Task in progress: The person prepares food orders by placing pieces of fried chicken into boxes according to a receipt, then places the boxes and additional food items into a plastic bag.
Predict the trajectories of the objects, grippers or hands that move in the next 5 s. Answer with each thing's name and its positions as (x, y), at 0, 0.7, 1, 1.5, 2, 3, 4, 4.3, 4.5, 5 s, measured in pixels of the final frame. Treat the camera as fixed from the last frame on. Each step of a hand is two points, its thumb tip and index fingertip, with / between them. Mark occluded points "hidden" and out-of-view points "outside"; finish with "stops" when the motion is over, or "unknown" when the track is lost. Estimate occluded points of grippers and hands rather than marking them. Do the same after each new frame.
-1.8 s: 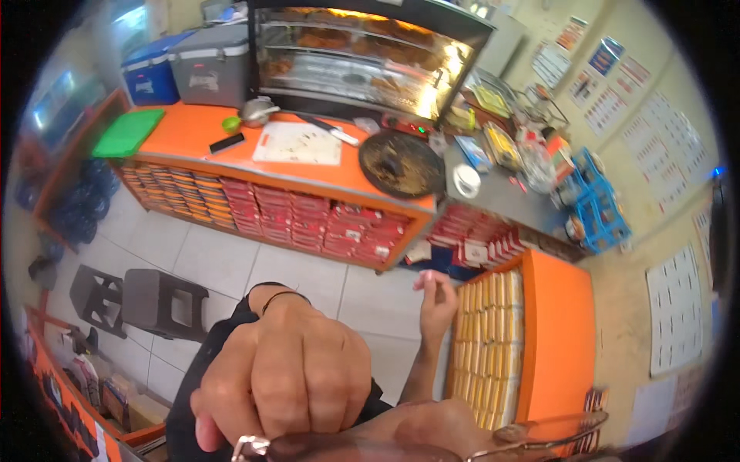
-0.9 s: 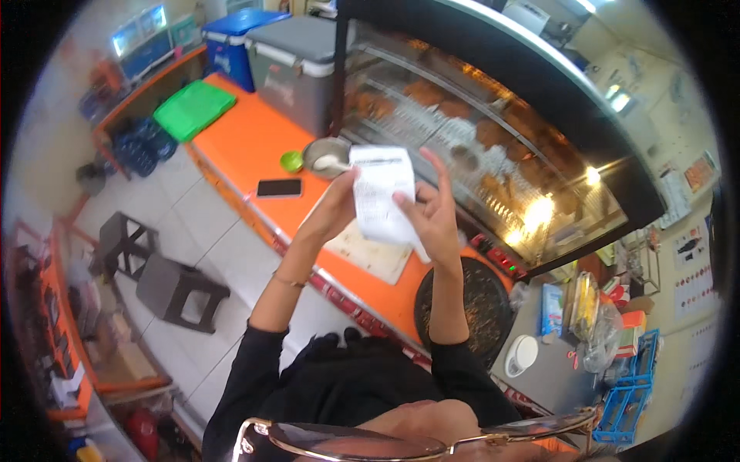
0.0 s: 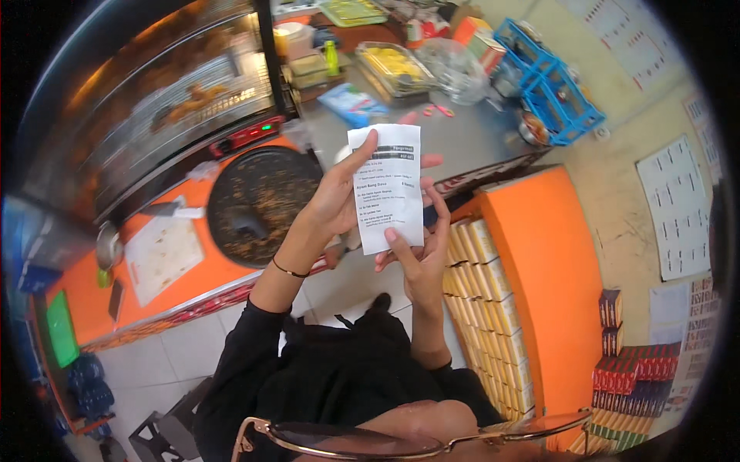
white paper receipt: (387, 188) (499, 110) (478, 61) (481, 60) (475, 54) (491, 45) (461, 101) (428, 126) (427, 132) (422, 145)
printed cardboard food box: (486, 51) (486, 51) (486, 51) (486, 51) (487, 18) (524, 96) (497, 92) (462, 108) (419, 108) (404, 119)
printed cardboard food box: hidden hidden hidden hidden hidden (505, 128) (473, 105) (452, 123) (476, 108) (435, 124)
printed cardboard food box: hidden hidden hidden hidden hidden (509, 121) (483, 104) (458, 121) (482, 108) (435, 130)
left hand: (367, 125)/(410, 117) (498, 78)/(504, 84) (484, 64)/(479, 63) (489, 62)/(485, 48) (481, 56)/(478, 49) (484, 17)/(496, 22) (471, 127)/(472, 70) (445, 146)/(436, 101) (424, 144)/(385, 116) (406, 169)/(403, 140)
right hand: (389, 228)/(426, 185) (529, 142)/(537, 132) (501, 61)/(509, 50) (488, 47)/(481, 37) (489, 50)/(486, 42) (516, 97)/(509, 94) (480, 124)/(478, 125) (471, 119)/(461, 120) (495, 115)/(488, 118) (430, 155)/(429, 154)

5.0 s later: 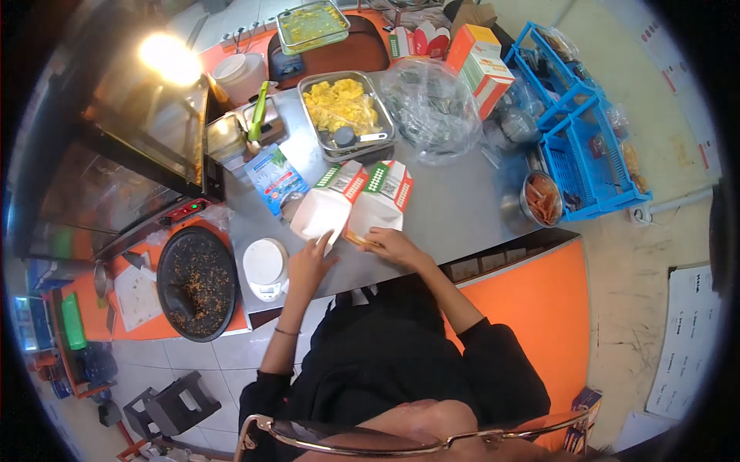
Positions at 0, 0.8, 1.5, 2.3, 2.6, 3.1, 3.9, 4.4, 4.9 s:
white paper receipt: (333, 253) (348, 253) (287, 338) (219, 212) (224, 236) (250, 248) (233, 234) (286, 247) (286, 272)
printed cardboard food box: (327, 204) (327, 220) stops
printed cardboard food box: (383, 209) (437, 192) (438, 200) stops
left hand: (333, 261)/(331, 227) (359, 266)/(355, 238) (260, 313)/(261, 312) (222, 218)/(215, 207) (233, 227)/(228, 217) (251, 237)/(242, 227) (236, 226)/(219, 220) (281, 248)/(274, 239) (286, 272)/(275, 264)
right hand: (362, 249)/(368, 242) (425, 223)/(422, 212) (507, 100)/(498, 101) (245, 182)/(239, 181) (225, 209)/(221, 205) (236, 214)/(233, 202) (248, 180)/(215, 191) (293, 170)/(256, 166) (271, 173)/(232, 167)

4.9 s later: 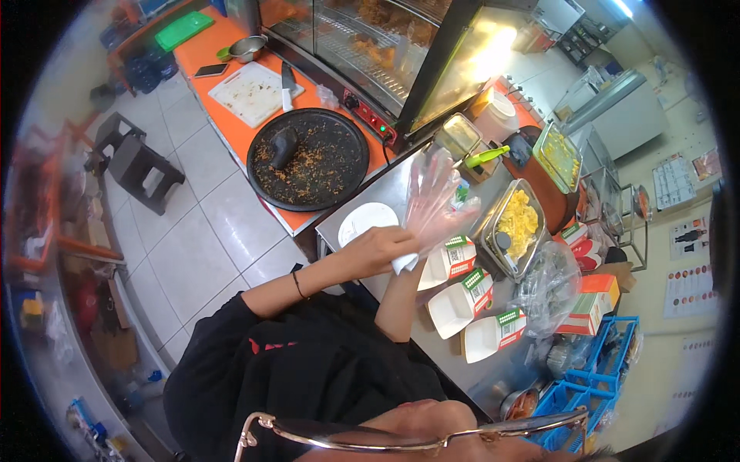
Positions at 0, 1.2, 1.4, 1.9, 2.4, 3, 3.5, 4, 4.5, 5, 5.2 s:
white paper receipt: (405, 261) (266, 55) (274, 42) (272, 26) (281, 22) (279, 23) (276, 26) (275, 26) (271, 31) (263, 43) (260, 43)
fried chicken piece: hidden hidden hidden hidden hidden hidden hidden (432, 52) (393, 45) (311, 177) (303, 164)
fried chicken piece: hidden hidden hidden hidden hidden hidden hidden hidden (408, 72) (328, 195) (323, 183)
sliding glass warmer door: (370, 55) (372, 27) (338, 8) outside stops
left hand: (402, 260)/(409, 249) (276, 19)/(314, 15) (282, 14)/(320, 10) outside outside outside outside outside (284, 0)/(313, 4) (280, 13)/(305, 14) (274, 11)/(298, 14)
right hand: (482, 210)/(464, 166) (397, 49)/(413, 54) (406, 40)/(423, 48) (462, 61)/(489, 68) (340, 136)/(359, 135) (467, 68)/(484, 69) (426, 51)/(446, 51) (431, 57)/(453, 65) (381, 67)/(410, 73) (298, 205)/(317, 193) (314, 172)/(329, 161)

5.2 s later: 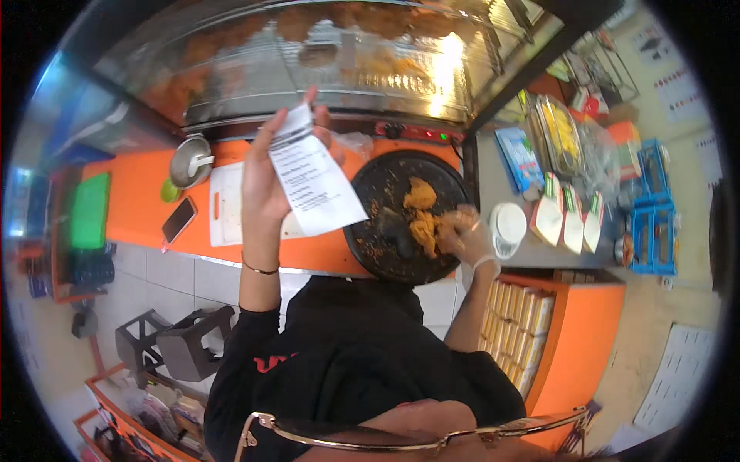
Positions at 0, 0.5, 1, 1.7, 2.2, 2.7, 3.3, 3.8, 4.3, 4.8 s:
white paper receipt: (312, 173) (286, 161) (267, 159) (296, 167) (273, 213) (254, 241) (258, 238) (260, 242) (283, 243) (288, 272)
black stone pestle: (394, 232) hidden hidden (387, 223) (368, 219) (434, 188) (423, 219) (481, 233) (448, 230) (472, 208)
sliding glass warmer door: (277, 64) (314, 51) (390, 43) (386, 84) stops
left hand: (277, 111)/(313, 88) (216, 100)/(277, 60) (208, 106)/(261, 69) (253, 111)/(306, 90) (238, 168)/(268, 144) (216, 207)/(239, 184) (225, 204)/(243, 182) (229, 206)/(248, 186) (255, 201)/(275, 182) (250, 238)/(264, 213)
right hand: (437, 228)/(441, 208) (365, 66)/(368, 57) (478, 82)/(487, 74) (376, 223)/(392, 201) (380, 234)/(391, 202) (441, 208)/(437, 174) (434, 237)/(431, 202) (460, 249)/(475, 213) (461, 254)/(460, 217) (466, 223)/(477, 189)

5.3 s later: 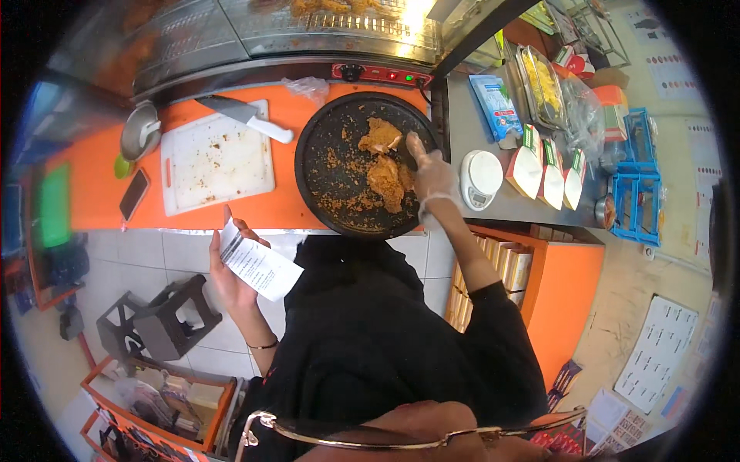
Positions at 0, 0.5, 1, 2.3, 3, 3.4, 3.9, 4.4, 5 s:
white paper receipt: (258, 262) (227, 247) (259, 214) (290, 264) (292, 270) (330, 217) (466, 197) (484, 187) (494, 194)
fried chicken piece: (379, 136) (379, 136) (379, 136) (379, 136) (379, 136) (379, 136) (379, 136) (519, 182) (532, 185)
fried chicken piece: (385, 182) (385, 182) (385, 182) (385, 182) (403, 165) (412, 156) (567, 206) (559, 202) (559, 202)
fried chicken piece: (406, 177) (406, 177) (405, 170) (519, 168) stops
black stone pestle: (413, 152) (334, 167) (352, 167) stops
left hand: (215, 234)/(227, 204) (190, 217)/(203, 188) (232, 174)/(247, 148) (246, 243)/(248, 211) (247, 249)/(246, 217) (300, 179)/(306, 146) (466, 157)/(460, 144) (499, 157)/(489, 154) (509, 167)/(501, 162)
right hand: (424, 172)/(425, 137) (343, 178)/(355, 147) (399, 186)/(402, 154) (521, 156)/(516, 149) (361, 194)/(367, 157) (425, 167)/(420, 145) (575, 200)/(579, 195) (543, 191)/(546, 184) (532, 191)/(538, 175)

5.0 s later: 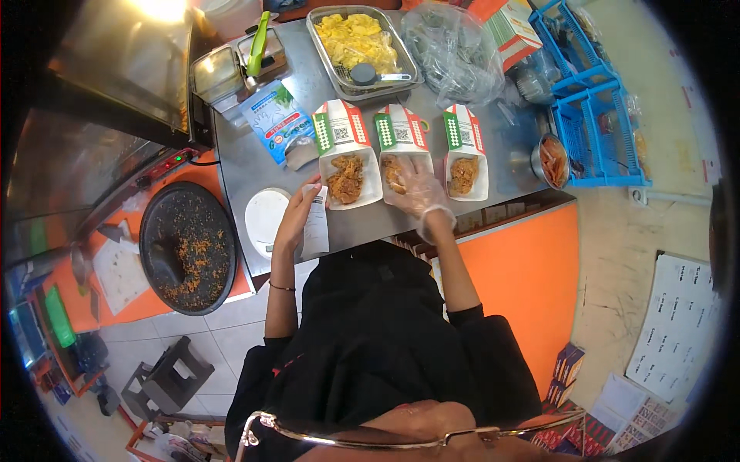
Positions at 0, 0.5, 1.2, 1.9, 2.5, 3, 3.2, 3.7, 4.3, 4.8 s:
white paper receipt: (314, 222) (316, 218) (316, 219) (342, 195) (389, 156) (328, 148) (324, 156) (307, 187) (314, 215) (287, 271)
fried chicken piece: (395, 176) (423, 171) (407, 175) (429, 169) (447, 165) stops
small red sauce packets: hidden hidden hidden hidden (637, 110) (623, 100) (665, 116) (624, 102) (595, 139) (483, 151)
left hand: (319, 181)/(323, 173) (321, 181)/(326, 172) (311, 180)/(318, 171) (289, 137)/(334, 111) (346, 92)/(374, 73) (283, 88)/(292, 72) (285, 96)/(294, 81) (264, 125)/(272, 107) (262, 167)/(284, 134) (233, 233)/(253, 193)
right hand: (395, 185)/(403, 157) (442, 172)/(425, 154) (410, 182)/(413, 157) (425, 164)/(429, 152) (592, 141)/(591, 138) (616, 93)/(618, 92) (647, 100)/(645, 102) (618, 100)/(619, 102) (594, 145)/(591, 136) (483, 142)/(476, 141)

